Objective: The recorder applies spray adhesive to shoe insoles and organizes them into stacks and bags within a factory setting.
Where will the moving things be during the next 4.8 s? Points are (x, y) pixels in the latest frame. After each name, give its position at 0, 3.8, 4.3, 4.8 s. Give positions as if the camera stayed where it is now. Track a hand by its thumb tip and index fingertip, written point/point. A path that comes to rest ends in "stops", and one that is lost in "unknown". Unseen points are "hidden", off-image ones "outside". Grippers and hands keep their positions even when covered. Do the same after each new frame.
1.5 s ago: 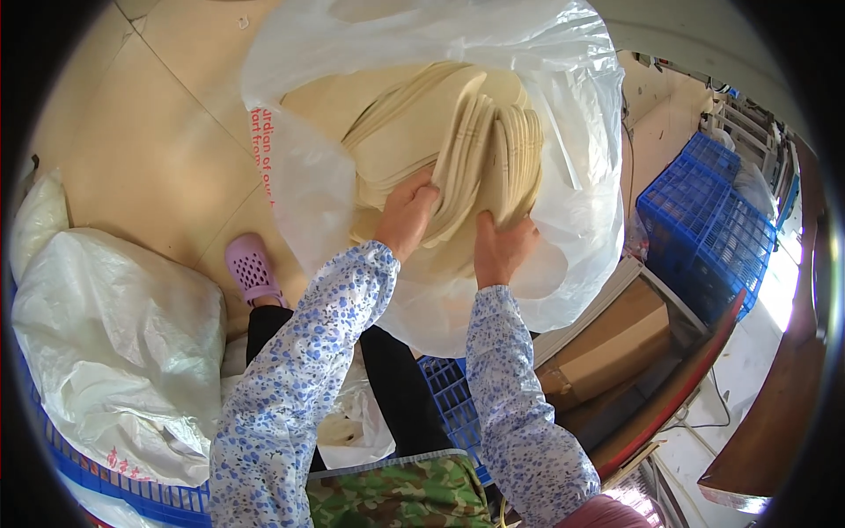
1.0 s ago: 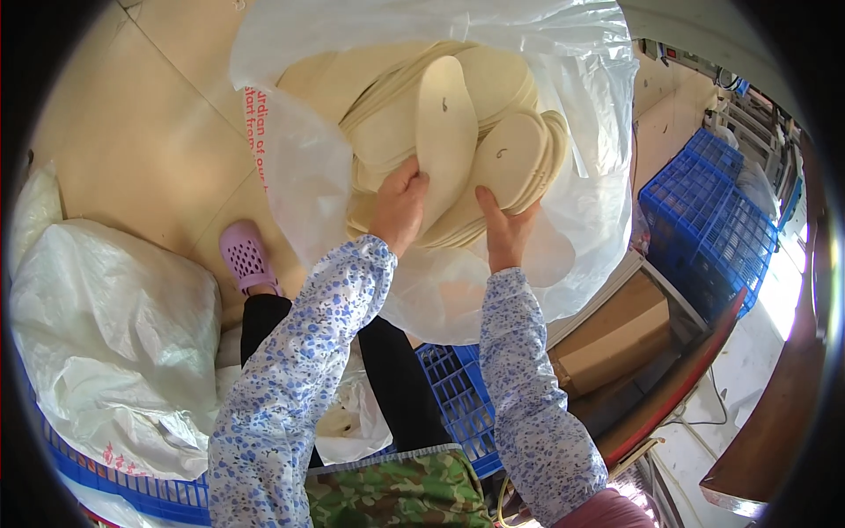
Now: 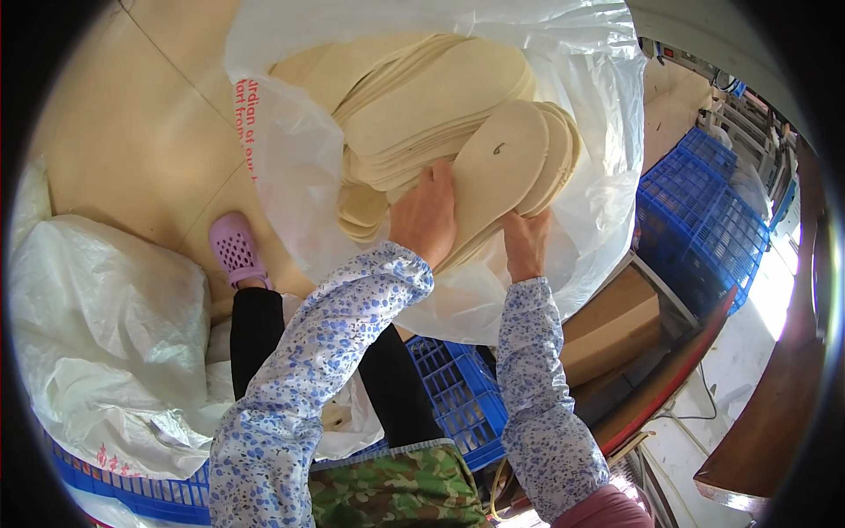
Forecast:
stack of beige insoles: (502, 178) outside (624, 523) (675, 478)
right hand: (498, 196)/(507, 181) outside outside (638, 525)/(654, 520)

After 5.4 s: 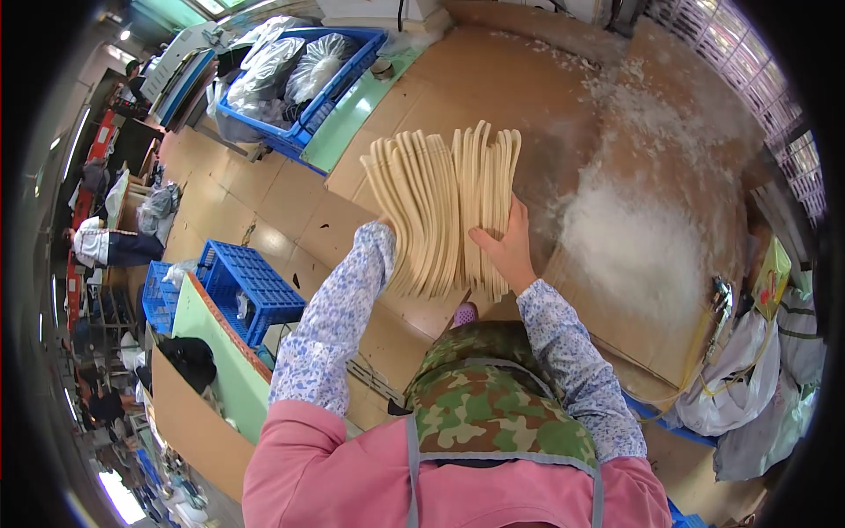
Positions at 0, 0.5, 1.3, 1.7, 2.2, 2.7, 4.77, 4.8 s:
stack of beige insoles: (442, 209) (454, 210) (452, 204) (447, 203) (444, 197) (447, 196) (480, 148) (498, 150)
left hand: (383, 186)/(402, 177) (400, 167)/(417, 165) (407, 189)/(428, 192) (397, 185)/(404, 181) (379, 206)/(371, 184) (432, 193)/(446, 181) (446, 97)/(453, 99) (465, 93)/(471, 96)
right hand: (479, 233)/(506, 192) (482, 212)/(507, 187) (472, 190)/(528, 162) (471, 206)/(526, 176) (464, 208)/(522, 171) (474, 209)/(527, 174) (485, 181)/(494, 176) (488, 179)/(494, 177)

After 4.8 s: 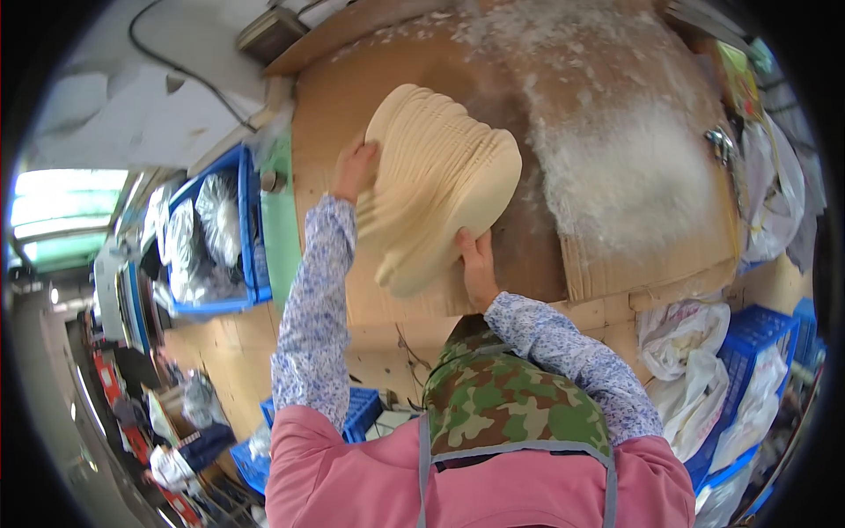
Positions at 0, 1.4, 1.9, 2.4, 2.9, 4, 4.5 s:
stack of beige insoles: (436, 178) (422, 141) (412, 108) stops
beige insole: hidden hidden hidden (408, 165) (650, 196) (625, 213) (620, 213)
metal spray gun: (720, 147) (720, 147) (720, 147) (720, 147) (720, 147) (713, 271) (637, 281)
left hand: (363, 155)/(370, 150) (434, 202)/(425, 158) (401, 160)/(391, 122) (372, 178)/(359, 160) (572, 215)/(577, 200) (568, 234)/(566, 211) (556, 243)/(547, 222)
right hand: (456, 232)/(457, 216) (458, 165)/(505, 135) (455, 130)/(479, 94) (446, 155)/(446, 140) (708, 176)/(707, 164) (695, 311)/(696, 295) (640, 314)/(643, 288)

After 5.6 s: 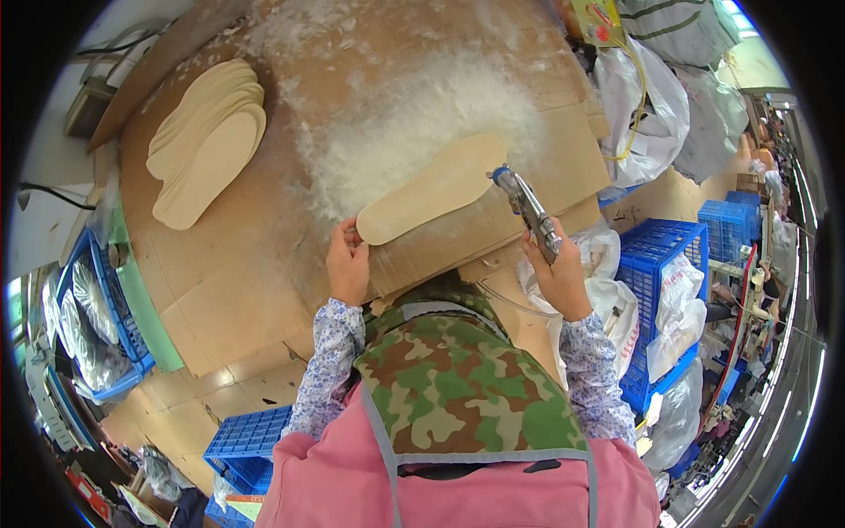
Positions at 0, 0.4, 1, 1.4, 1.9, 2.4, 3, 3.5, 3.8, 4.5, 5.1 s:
beige insole: (433, 190) (432, 189) (433, 190) (434, 188) (427, 185) (220, 260) (193, 309) stops
beige insole: hidden hidden hidden hidden hidden hidden hidden (225, 157) (226, 154) (442, 170) (440, 172)
metal spray gun: (527, 210) (538, 215) (475, 265) (437, 295) (559, 207) (555, 204) (534, 213) (547, 242) (557, 242) (472, 251) (487, 225)
left hand: (362, 242)/(356, 223) (359, 241)/(354, 221) (355, 244)/(350, 223) (356, 247)/(348, 228) (359, 229)/(353, 214) (199, 356)/(184, 339) (205, 325)/(188, 315) (175, 223)/(165, 221) (179, 190)/(179, 171) (366, 229)/(357, 206) (369, 229)/(362, 204)
right hand: (531, 245)/(533, 226) (539, 247)/(543, 231) (489, 297)/(489, 273) (475, 325)/(459, 291) (548, 243)/(553, 228) (542, 239)/(542, 218) (524, 244)/(524, 230) (533, 266)/(532, 252) (540, 270)/(541, 253) (488, 286)/(487, 255) (501, 259)/(500, 236)

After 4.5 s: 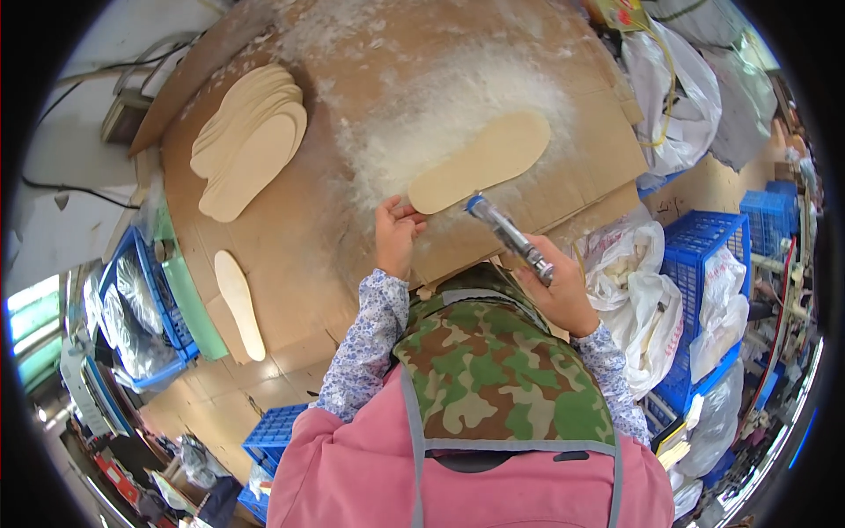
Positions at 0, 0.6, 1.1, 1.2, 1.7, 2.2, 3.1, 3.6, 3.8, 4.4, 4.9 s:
beige insole: (479, 161) (481, 163) (479, 165) (479, 166) (481, 163) (485, 162) (481, 163) (483, 159) (467, 170) (267, 293) (271, 286)
metal spray gun: (510, 236) (525, 211) (582, 168) (590, 171) (552, 215) (495, 246) (575, 183) (573, 211) (613, 199) (544, 181) (549, 188)
left hand: (408, 220)/(399, 198) (411, 220)/(403, 196) (409, 222)/(404, 197) (409, 221)/(405, 197) (408, 220)/(406, 195) (409, 222)/(400, 194) (417, 207)/(410, 186) (418, 201)/(410, 180) (404, 215)/(392, 187) (268, 364)/(252, 360) (255, 312)/(245, 299)
right hand: (527, 272)/(525, 241) (539, 245)/(537, 221) (586, 201)/(590, 184) (590, 200)/(595, 186) (558, 244)/(561, 226) (511, 274)/(511, 253) (573, 215)/(579, 202) (566, 245)/(570, 231) (597, 234)/(600, 216) (540, 221)/(538, 198) (543, 229)/(544, 203)

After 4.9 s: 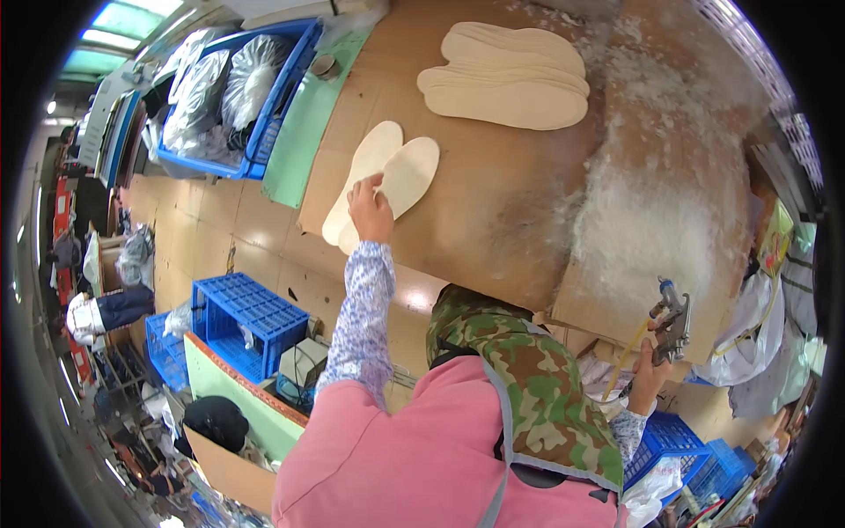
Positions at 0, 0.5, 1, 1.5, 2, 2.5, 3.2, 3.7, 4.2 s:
beige insole: (507, 106) (507, 106) (507, 106) (507, 106) (507, 106) (503, 98) (638, 256) stops
metal spray gun: (671, 321) (671, 344) (665, 341) (664, 349) (668, 347) (664, 354) (654, 358) (611, 310) (648, 309)
left hand: (376, 196)/(380, 178) (402, 140)/(406, 128) (384, 136)/(394, 121) (396, 113)/(411, 107) (373, 88)/(371, 91) (424, 97)/(421, 85) (589, 239)/(595, 225) (562, 252)/(559, 224) (563, 252)/(571, 232)
right hand: (648, 342)/(659, 326) (644, 360)/(651, 349) (639, 359)/(646, 348) (637, 364)/(644, 353) (641, 363)/(649, 352) (641, 368)/(650, 358) (631, 375)/(640, 363) (608, 339)/(619, 320) (640, 334)/(650, 320)

